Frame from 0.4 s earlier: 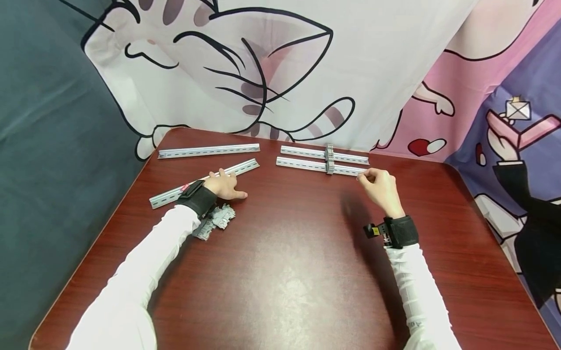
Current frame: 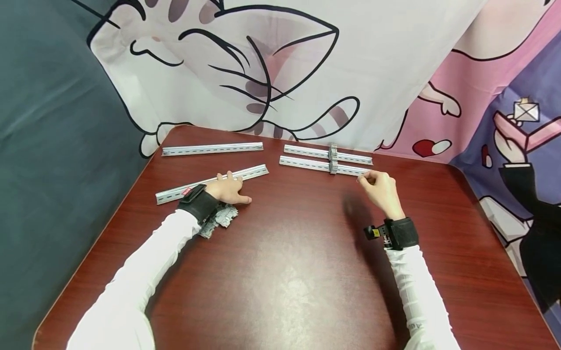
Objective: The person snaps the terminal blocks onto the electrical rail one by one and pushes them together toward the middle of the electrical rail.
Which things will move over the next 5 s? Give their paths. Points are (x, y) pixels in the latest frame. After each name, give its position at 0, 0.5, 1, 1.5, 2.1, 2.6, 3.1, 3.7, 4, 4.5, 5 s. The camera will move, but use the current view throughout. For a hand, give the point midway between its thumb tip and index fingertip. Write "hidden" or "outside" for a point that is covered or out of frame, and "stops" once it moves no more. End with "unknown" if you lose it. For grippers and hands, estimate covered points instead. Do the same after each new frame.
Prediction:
slotted metal DIN rail: (213, 184) (226, 184) (250, 186) (276, 191) (297, 201) (313, 209) stops
grey terminal block: (230, 213) (230, 213) (230, 213) (230, 213) (230, 213) (230, 213) (230, 213) (230, 213) (230, 211) (227, 206) (253, 197)
left hand: (239, 188) (249, 197) (272, 200) (296, 208) (318, 218) (334, 227) (328, 217) (218, 216) (217, 215) (213, 213) (242, 202)
right hand: (353, 179) (350, 183) (342, 187) (333, 194) (342, 198) (347, 200) (347, 203) (339, 209) (337, 209) (326, 212) (280, 214)

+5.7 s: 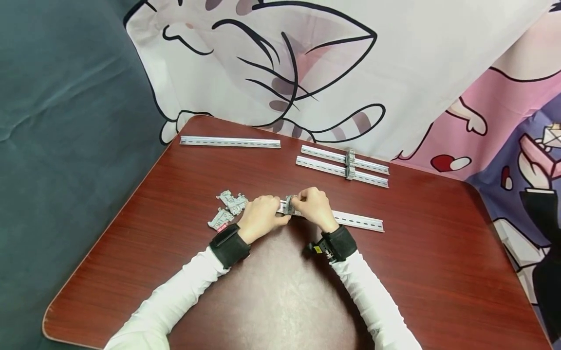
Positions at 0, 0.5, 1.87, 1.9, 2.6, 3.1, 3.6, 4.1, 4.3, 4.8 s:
grey terminal block: (237, 205) (237, 205) (237, 205) (237, 205) (242, 205) (249, 200) (276, 198) (293, 194) (299, 199) (300, 207)
left hand: (275, 216) (272, 225) (269, 229) (268, 229) (229, 210) (239, 206) (264, 207) (275, 208) (272, 217) (273, 223)
right hand: (290, 205) (283, 206) (277, 204) (277, 204) (280, 204) (276, 207) (271, 204) (289, 196) (297, 200) (295, 209)

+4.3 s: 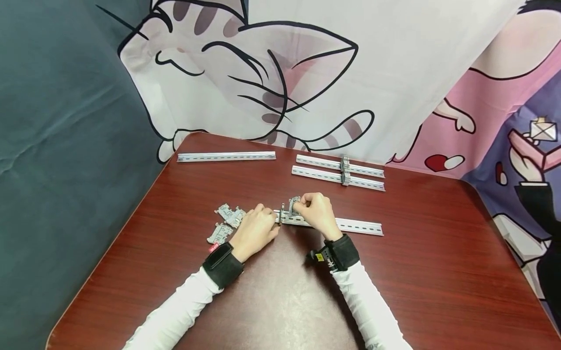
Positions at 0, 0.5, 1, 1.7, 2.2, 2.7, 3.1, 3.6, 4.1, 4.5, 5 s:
grey terminal block: (236, 217) (236, 217) (236, 217) (236, 217) (236, 217) (243, 215) (244, 214) (254, 214) (277, 220) (282, 224) (327, 229)
left hand: (269, 226) (271, 232) (270, 234) (270, 234) (264, 229) (235, 215) (233, 213) (247, 213) (271, 222) (280, 227) (263, 228)
right hand: (292, 208) (292, 217) (288, 219) (285, 219) (285, 218) (285, 219) (294, 218) (293, 223) (275, 225) (283, 228) (326, 225)

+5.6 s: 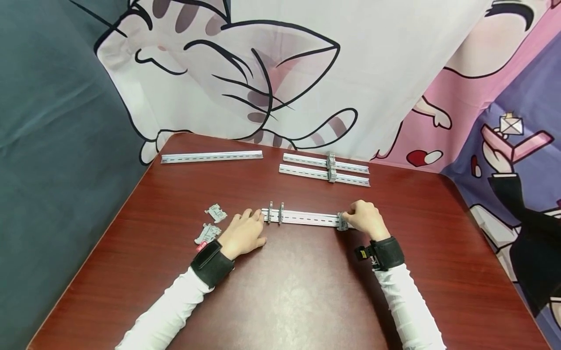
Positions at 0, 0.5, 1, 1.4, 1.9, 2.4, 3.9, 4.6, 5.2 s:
grey terminal block: (342, 223) (343, 222) (342, 221) (342, 220) (341, 218) (340, 217) (323, 213) stops
right hand: (342, 217) (343, 217) (339, 216) (338, 216) (337, 213) (336, 212) (318, 221) (296, 217) (276, 215)

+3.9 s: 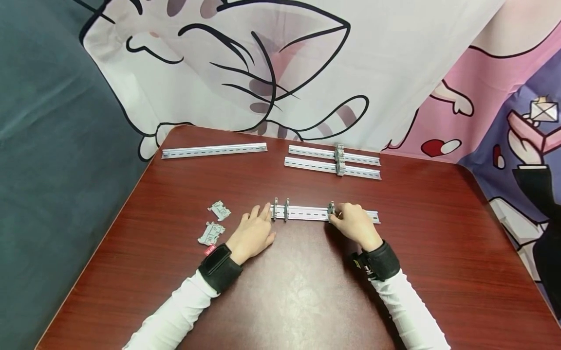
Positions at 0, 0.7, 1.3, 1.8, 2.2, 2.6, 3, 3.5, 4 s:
grey terminal block: (287, 209) (287, 209) (287, 209) (288, 208) (297, 208) (305, 209) (314, 209) (320, 210) (324, 210)
right hand: (326, 219) (302, 216) (281, 213) (281, 213) (290, 214) (300, 215) (309, 215) (316, 215) (318, 215)

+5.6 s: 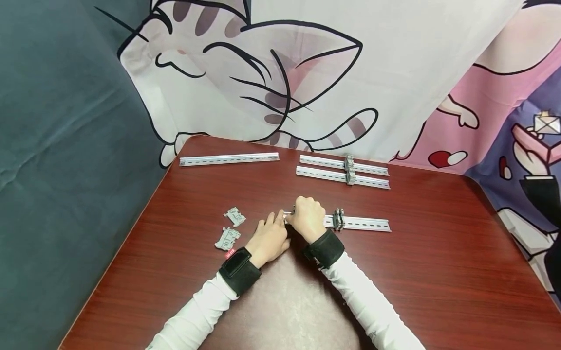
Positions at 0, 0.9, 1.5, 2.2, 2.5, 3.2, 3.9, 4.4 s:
slotted metal DIN rail: (336, 222) (336, 222) (336, 222) (336, 222) (336, 222) (335, 222) (344, 215) (348, 205)
grey terminal block: (294, 213) (316, 214) (327, 215) (332, 216) (333, 216) (335, 216) (344, 209) (349, 199)
grey terminal block: (337, 220) hidden hidden hidden hidden (338, 215) (348, 209) (352, 199)
grey terminal block: (341, 220) hidden hidden hidden hidden (342, 216) (351, 209) (354, 199)
left hand: (280, 231) (280, 229) (280, 230) (280, 229) (280, 231) (259, 197) (232, 190) (231, 189)
right hand: (286, 216) (309, 219) (323, 219) (328, 220) (329, 221) (331, 222) (341, 213) (346, 202)

